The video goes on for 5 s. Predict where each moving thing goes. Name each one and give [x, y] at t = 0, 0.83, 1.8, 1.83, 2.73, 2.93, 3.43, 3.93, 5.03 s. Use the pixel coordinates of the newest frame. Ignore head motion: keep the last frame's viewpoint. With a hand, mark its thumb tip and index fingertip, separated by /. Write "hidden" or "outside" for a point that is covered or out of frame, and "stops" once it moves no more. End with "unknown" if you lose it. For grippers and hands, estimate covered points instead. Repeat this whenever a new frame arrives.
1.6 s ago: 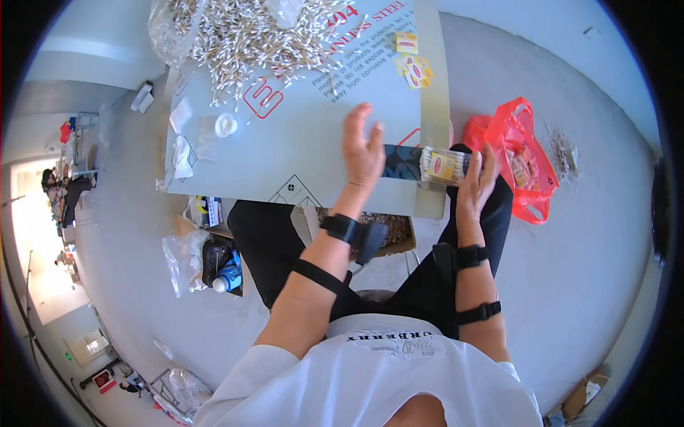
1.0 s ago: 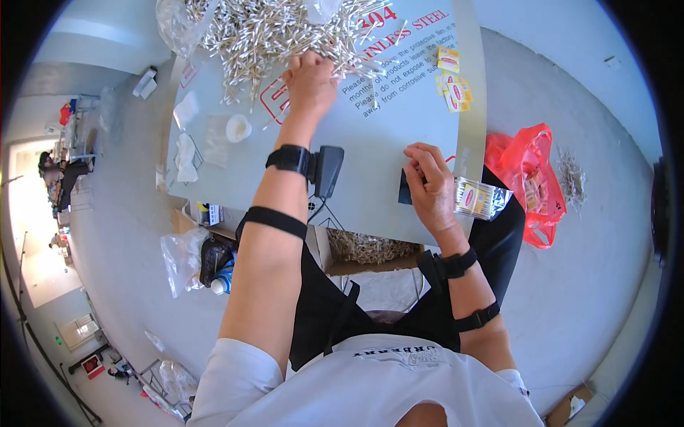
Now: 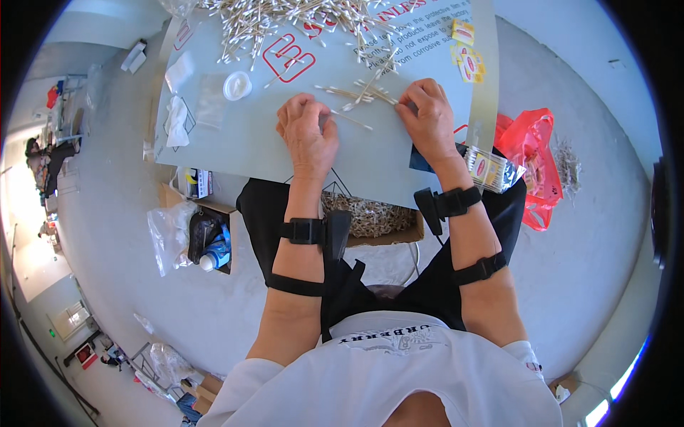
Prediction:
small bunch of cotton swabs: [361, 97] [370, 96] [360, 84] [360, 84] [375, 111] [378, 112] [374, 115] [383, 127] [378, 137]
left hand: [329, 124]/[324, 104] [359, 116]/[354, 103] [353, 101]/[348, 90] [352, 101]/[348, 90] [367, 125]/[366, 110] [362, 117]/[363, 112] [354, 130]/[358, 110] [366, 145]/[366, 126] [335, 83]/[339, 76]
right hand: [402, 108]/[406, 103] [410, 106]/[413, 98] [383, 85]/[383, 76] [385, 82]/[384, 76] [386, 95]/[389, 93] [390, 91]/[392, 90] [394, 106]/[396, 104] [407, 109]/[405, 105] [403, 115]/[410, 109]

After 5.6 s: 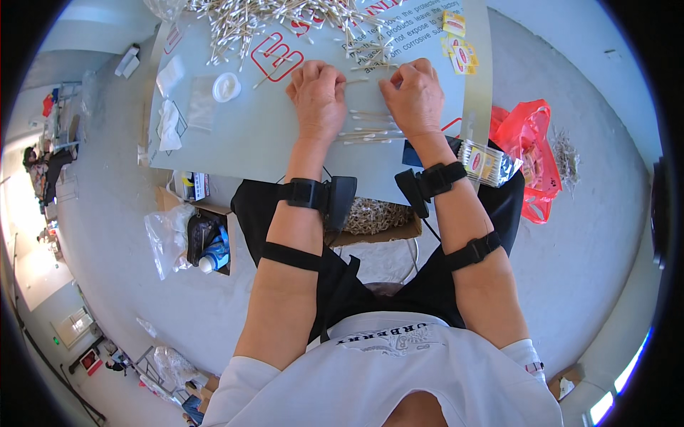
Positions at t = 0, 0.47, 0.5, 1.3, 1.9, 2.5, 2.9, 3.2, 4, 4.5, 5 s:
left hand: [341, 85]/[341, 81] [360, 104]/[362, 98] [361, 106]/[363, 99] [326, 103]/[326, 86] [352, 101]/[353, 82] [354, 120]/[360, 99] [352, 118]/[355, 97] [356, 113]/[356, 95] stops
right hand: [389, 82]/[396, 84] [398, 93]/[404, 94] [398, 94]/[405, 94] [397, 104]/[394, 94] [410, 110]/[405, 101] [406, 134]/[402, 128] [409, 141]/[406, 134] [409, 143]/[404, 134] [406, 139]/[403, 128] [416, 148]/[412, 138] [408, 148]/[409, 133]

